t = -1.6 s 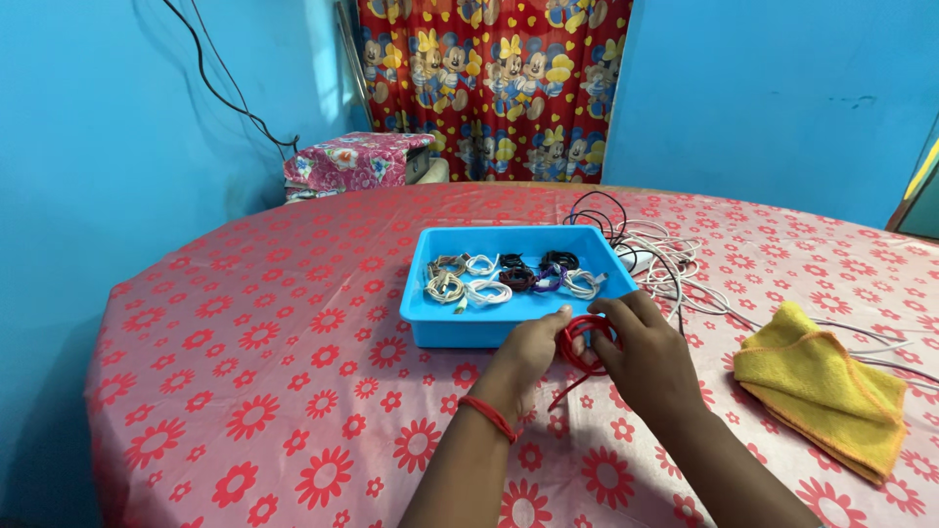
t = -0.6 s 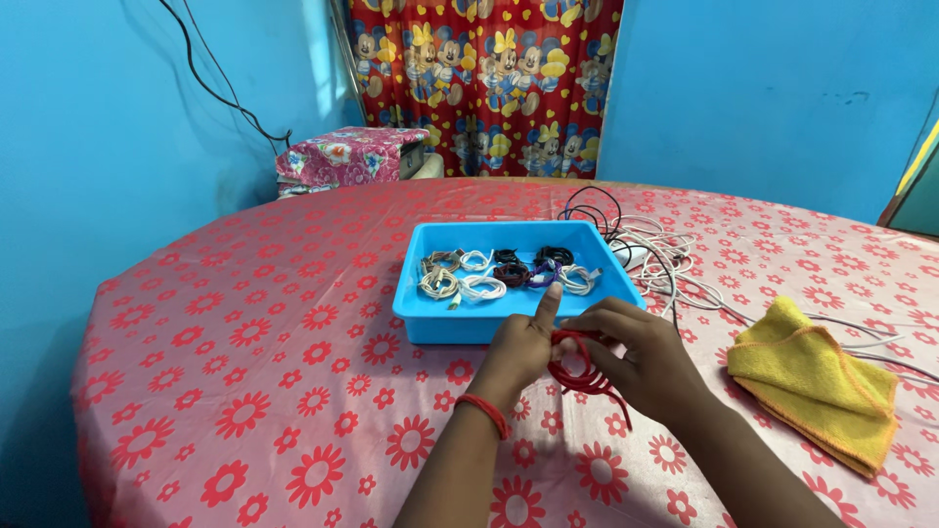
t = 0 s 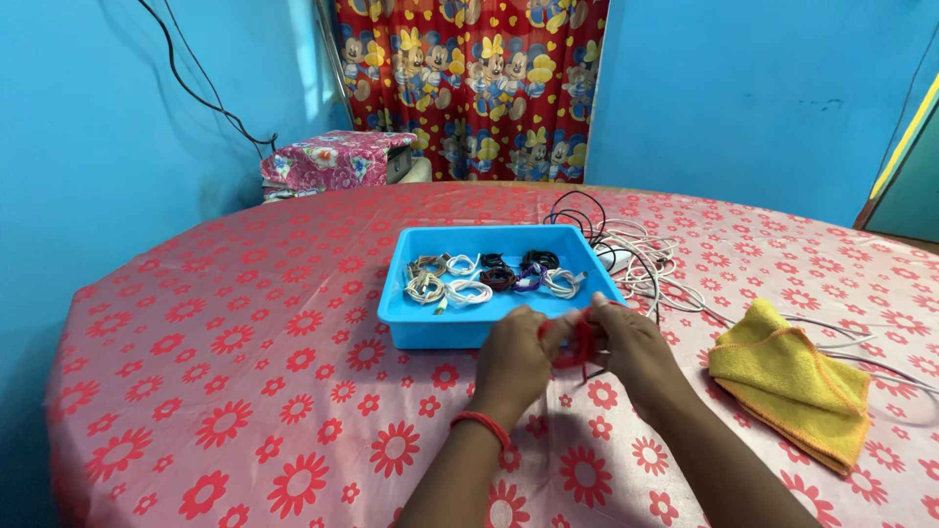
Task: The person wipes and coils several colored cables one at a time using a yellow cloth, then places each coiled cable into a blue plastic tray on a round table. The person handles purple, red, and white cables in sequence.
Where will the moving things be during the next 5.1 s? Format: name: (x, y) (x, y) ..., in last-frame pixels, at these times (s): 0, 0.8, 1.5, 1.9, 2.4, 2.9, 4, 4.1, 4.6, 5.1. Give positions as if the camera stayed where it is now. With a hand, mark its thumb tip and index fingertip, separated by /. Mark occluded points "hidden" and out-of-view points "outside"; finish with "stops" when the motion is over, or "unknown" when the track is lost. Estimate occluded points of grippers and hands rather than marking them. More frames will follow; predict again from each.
red cable: (577, 337) (555, 358) (562, 353) (567, 342) (570, 334) (574, 329) (580, 347) (580, 339) (564, 330) (574, 297)
left hand: (577, 314)/(541, 345) (538, 322)/(551, 348) (551, 306)/(538, 347) (551, 297)/(552, 337) (587, 330)/(563, 337) (566, 306)/(577, 320) (570, 335)/(573, 321) (560, 323)/(561, 311) (526, 302)/(556, 301) (468, 285)/(480, 286)
right hand: (594, 304)/(572, 328) (568, 344)/(558, 314) (561, 353)/(557, 319) (577, 326)/(562, 304) (600, 303)/(593, 302) (605, 302)/(602, 296) (588, 316)/(583, 313) (586, 315)/(582, 310) (597, 314)/(593, 307) (598, 280)/(598, 280)

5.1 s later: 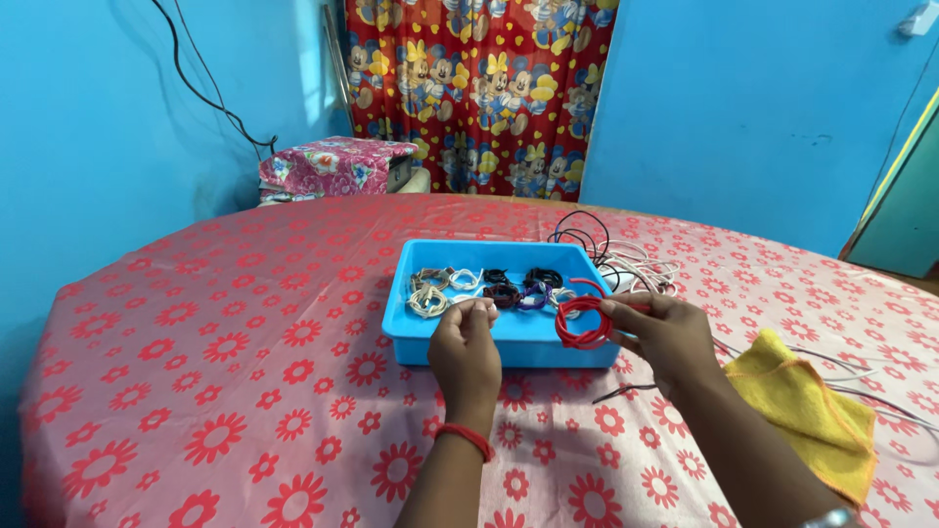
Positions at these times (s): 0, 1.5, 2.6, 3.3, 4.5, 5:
red cable: (584, 321) (506, 309) stops
white cable with plug: (844, 370) (844, 370) (662, 373) (579, 325) (643, 454) (641, 447)
yellow cloth: (804, 411) (804, 411) (804, 411) (804, 411) (785, 431) (779, 416)
left hand: (478, 305)/(490, 306) (531, 335)/(516, 324) (567, 325)/(598, 353) (383, 293)/(427, 302) (485, 292)/(468, 284) (486, 298)/(465, 277)
right hand: (612, 305)/(611, 305) (517, 309)/(519, 300) (580, 396)/(555, 378) (672, 349)/(667, 336) (735, 418)/(731, 400) (751, 407)/(753, 383)

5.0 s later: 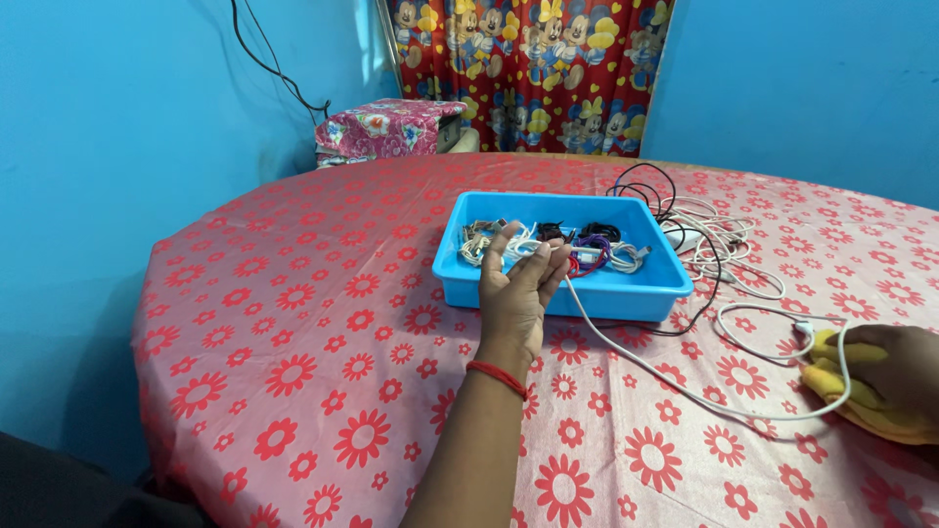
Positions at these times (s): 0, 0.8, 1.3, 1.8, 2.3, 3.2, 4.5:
white cable with plug: (704, 403) (692, 407) (676, 391) (800, 430) (868, 469) (874, 454) (871, 440)
yellow cloth: (863, 384) (656, 337) (735, 320) (640, 338) (644, 348) (646, 364) (645, 345)
left hand: (543, 248)/(521, 228) (644, 287)/(646, 281) (670, 306)/(666, 288) (636, 295)/(640, 288) (631, 299)/(633, 306) (636, 327)/(646, 321) (634, 326)/(632, 326)
right hand: (829, 374)/(833, 350) (661, 326)/(657, 282) (788, 266)/(760, 255) (651, 328)/(652, 277) (672, 345)/(668, 299) (661, 357)/(673, 322) (662, 362)/(648, 281)

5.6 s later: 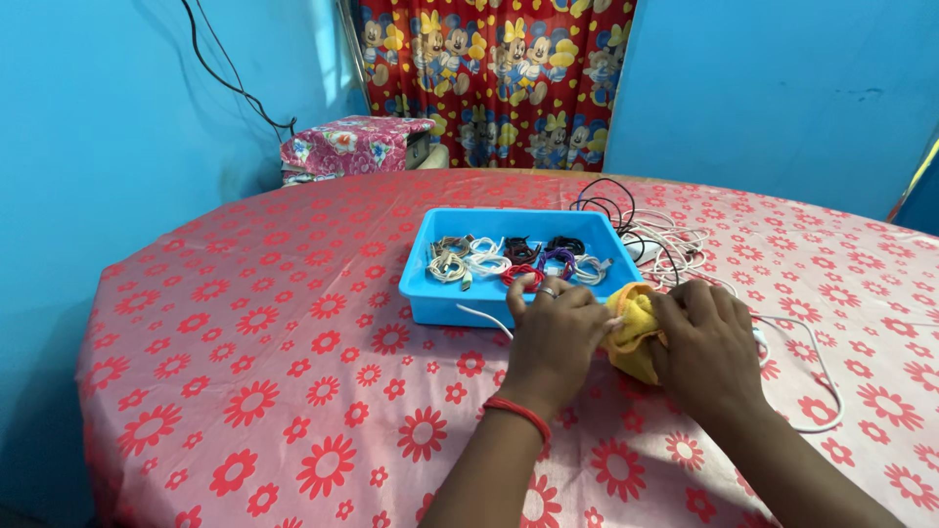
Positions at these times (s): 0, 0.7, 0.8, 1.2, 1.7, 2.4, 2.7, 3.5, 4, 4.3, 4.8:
white cable with plug: (792, 427) (619, 309) (623, 310) (622, 296) (598, 368) (588, 292) (571, 303) (483, 341) (467, 346) (465, 363) (472, 373)
yellow cloth: (635, 330) (648, 330) (646, 332) (744, 319) (668, 324) (712, 325) (717, 330) (683, 335) (642, 372) (634, 370) (662, 355)
left hand: (617, 319)/(611, 322) (615, 322)/(616, 307) (604, 314)/(608, 311) (536, 282)/(516, 251) (601, 305)/(600, 294) (576, 300)/(573, 303) (544, 316)/(561, 271) (571, 295)/(572, 287) (598, 304)/(593, 318) (589, 298)/(591, 326) (588, 297)/(586, 315)
right hand: (655, 340)/(655, 299) (666, 340)/(666, 300) (669, 339)/(674, 301) (771, 305)/(788, 290) (687, 329)/(683, 286) (728, 318)/(739, 286) (729, 322)/(740, 296) (697, 332)/(685, 289) (648, 338)/(645, 301) (643, 330)/(635, 297) (652, 332)/(635, 315)

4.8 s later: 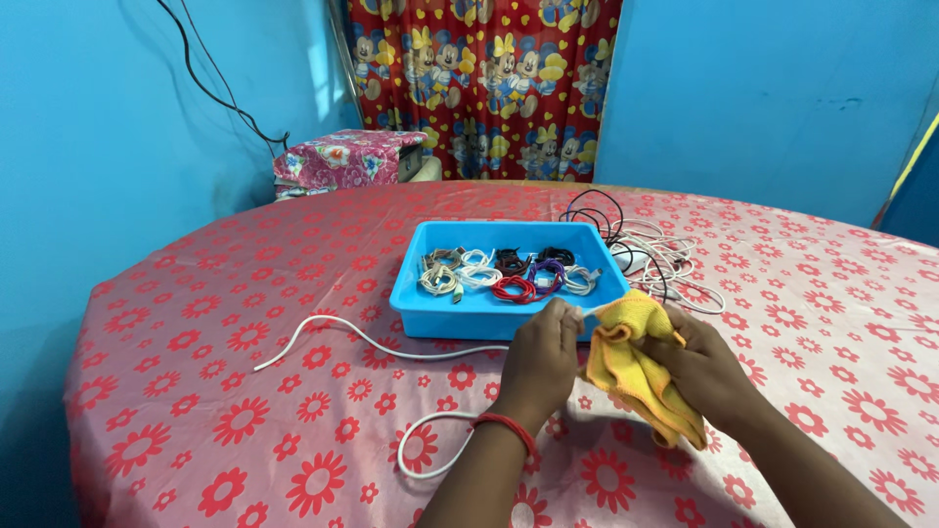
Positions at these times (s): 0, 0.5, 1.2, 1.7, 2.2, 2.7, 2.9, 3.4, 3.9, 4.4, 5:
white cable with plug: (462, 384) (459, 389) (465, 357) (552, 334) (637, 367) (562, 339) (586, 359) (543, 342) (577, 338) (570, 342) (606, 340)
yellow cloth: (643, 364) (641, 363) (685, 354) (740, 343) stops
left hand: (576, 306)/(574, 324) (606, 325)/(611, 326) (581, 302)/(587, 301) (561, 292)/(582, 286) (634, 353)/(647, 367) (545, 292)/(584, 324) (587, 319)/(620, 352) (540, 279)/(576, 288) (573, 280)/(625, 318) (578, 283)/(613, 287) (605, 285)/(660, 320)
right hand: (640, 340)/(623, 324) (646, 317)/(628, 345) (695, 312)/(722, 314) (620, 330)/(596, 334) (643, 333)/(621, 331) (651, 329)/(627, 320) (634, 343)/(617, 324) (577, 384)/(571, 367) (620, 277)/(612, 278) (592, 402)/(581, 386) (611, 295)/(600, 290)

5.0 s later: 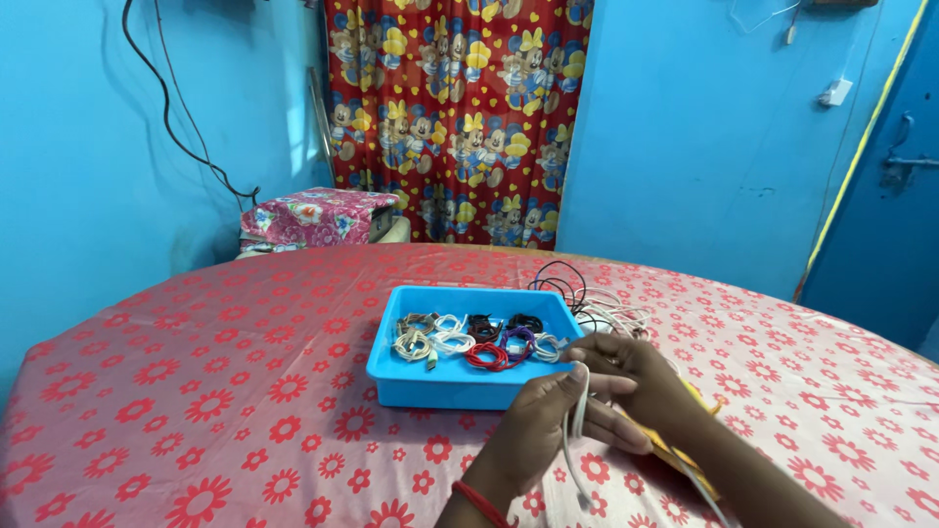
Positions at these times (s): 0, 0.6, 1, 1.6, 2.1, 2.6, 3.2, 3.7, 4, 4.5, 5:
white cable with plug: (580, 411) (560, 413) (585, 410) (547, 394) (572, 409) (568, 425) (555, 444) (552, 439) (563, 435) (579, 433) (628, 432)
left hand: (579, 360)/(628, 392) (562, 363)/(587, 373) (581, 364)/(638, 404) (571, 384)/(555, 412) (568, 377)/(578, 451) (547, 361)/(562, 421) (563, 369)/(547, 429) (552, 369)/(536, 420) (550, 371)/(565, 415) (565, 395)/(566, 414) (629, 435)/(642, 431)
right hand: (583, 366)/(572, 361) (610, 433)/(608, 441) (614, 322)/(618, 320) (597, 462)/(573, 442) (587, 403)/(576, 380) (598, 391)/(554, 415) (562, 423)/(550, 412) (551, 442)/(555, 396) (572, 404)/(559, 401) (613, 389)/(579, 399) (660, 376)/(630, 393)

